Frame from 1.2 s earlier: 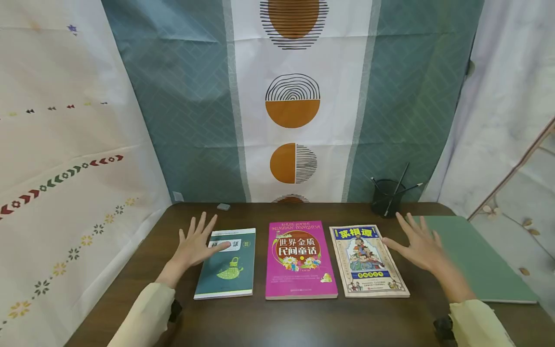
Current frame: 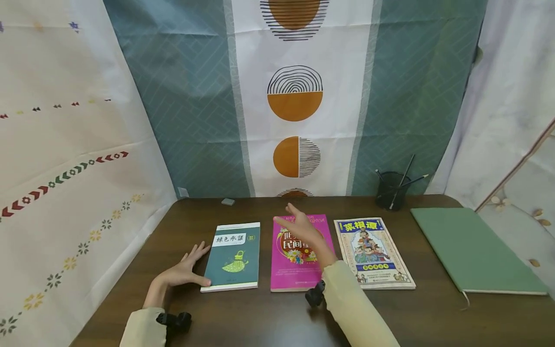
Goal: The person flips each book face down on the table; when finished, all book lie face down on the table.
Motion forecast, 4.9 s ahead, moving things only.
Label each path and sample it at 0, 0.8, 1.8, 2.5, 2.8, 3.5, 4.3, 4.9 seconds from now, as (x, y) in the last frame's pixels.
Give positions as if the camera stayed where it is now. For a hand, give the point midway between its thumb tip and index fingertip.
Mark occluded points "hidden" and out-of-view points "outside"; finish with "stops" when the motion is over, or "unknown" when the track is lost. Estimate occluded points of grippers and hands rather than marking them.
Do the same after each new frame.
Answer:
small teal paperback book: (233, 255) (232, 255) (227, 245) (234, 246) (237, 244) (238, 229) (239, 221) (238, 224)
left hand: (207, 264) (205, 268) (201, 259) (216, 252) (224, 251) (229, 249) (233, 243) (220, 234)
right hand: (280, 212) (254, 227) (251, 228) (248, 217) (247, 207) (249, 199) (251, 197) (259, 194)

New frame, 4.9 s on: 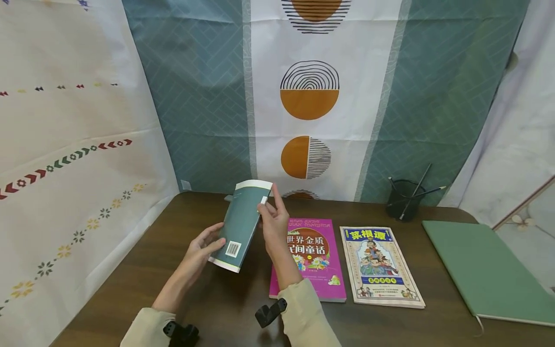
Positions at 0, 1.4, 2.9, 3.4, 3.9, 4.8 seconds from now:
small teal paperback book: (241, 225) (235, 225) (229, 239) (228, 240) (229, 242) (228, 245)
left hand: (221, 233) (211, 232) (206, 245) (204, 245) (206, 248) (202, 241)
right hand: (265, 195) (262, 205) (252, 227) stops

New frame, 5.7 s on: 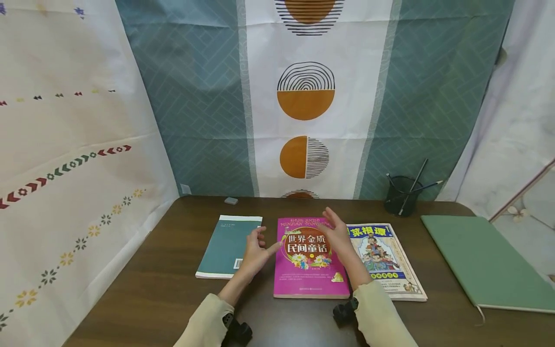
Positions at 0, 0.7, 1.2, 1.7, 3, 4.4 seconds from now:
magenta fairy tale book: (310, 256) (310, 256) (309, 257) (310, 256) (313, 249) (312, 236)
left hand: (271, 237) (278, 253) (282, 256) (283, 254) (283, 247) (287, 234)
right hand: (321, 217) (329, 223) (329, 228) (327, 230) (330, 218) (332, 203)

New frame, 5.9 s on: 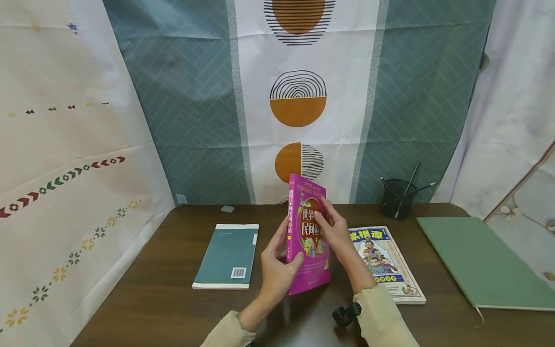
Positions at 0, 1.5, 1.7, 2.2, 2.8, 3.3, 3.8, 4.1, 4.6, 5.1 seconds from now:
left hand: (293, 233) (304, 238) (307, 240) (311, 244) (317, 247) (316, 250) (312, 241) (297, 229) (291, 227) (289, 227)
right hand: (316, 205) (305, 199) (305, 199) (311, 198) (322, 197) (319, 202) (319, 203) (310, 207) stops

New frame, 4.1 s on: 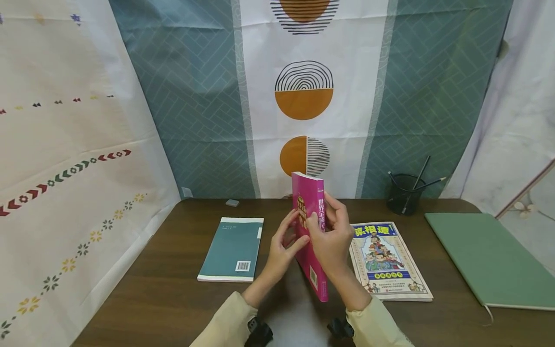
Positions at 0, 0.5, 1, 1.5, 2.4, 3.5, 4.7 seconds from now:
left hand: (301, 224) (295, 222) (293, 222) (290, 222) (286, 219) (282, 219) (285, 229)
right hand: (315, 203) (312, 206) (313, 205) (322, 199) (339, 192) (331, 194) (332, 203)

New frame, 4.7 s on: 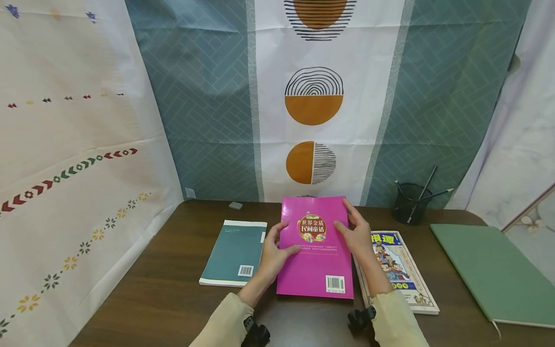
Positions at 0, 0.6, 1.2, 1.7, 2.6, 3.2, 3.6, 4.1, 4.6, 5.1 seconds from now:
left hand: (291, 234) (291, 237) (290, 241) (288, 245) (290, 247) (297, 240) (344, 246) (365, 253) (367, 260) (365, 260)
right hand: (338, 210) (339, 213) (337, 218) (337, 224) (338, 231) (348, 227) (376, 225) (395, 233) (399, 239) (401, 240)

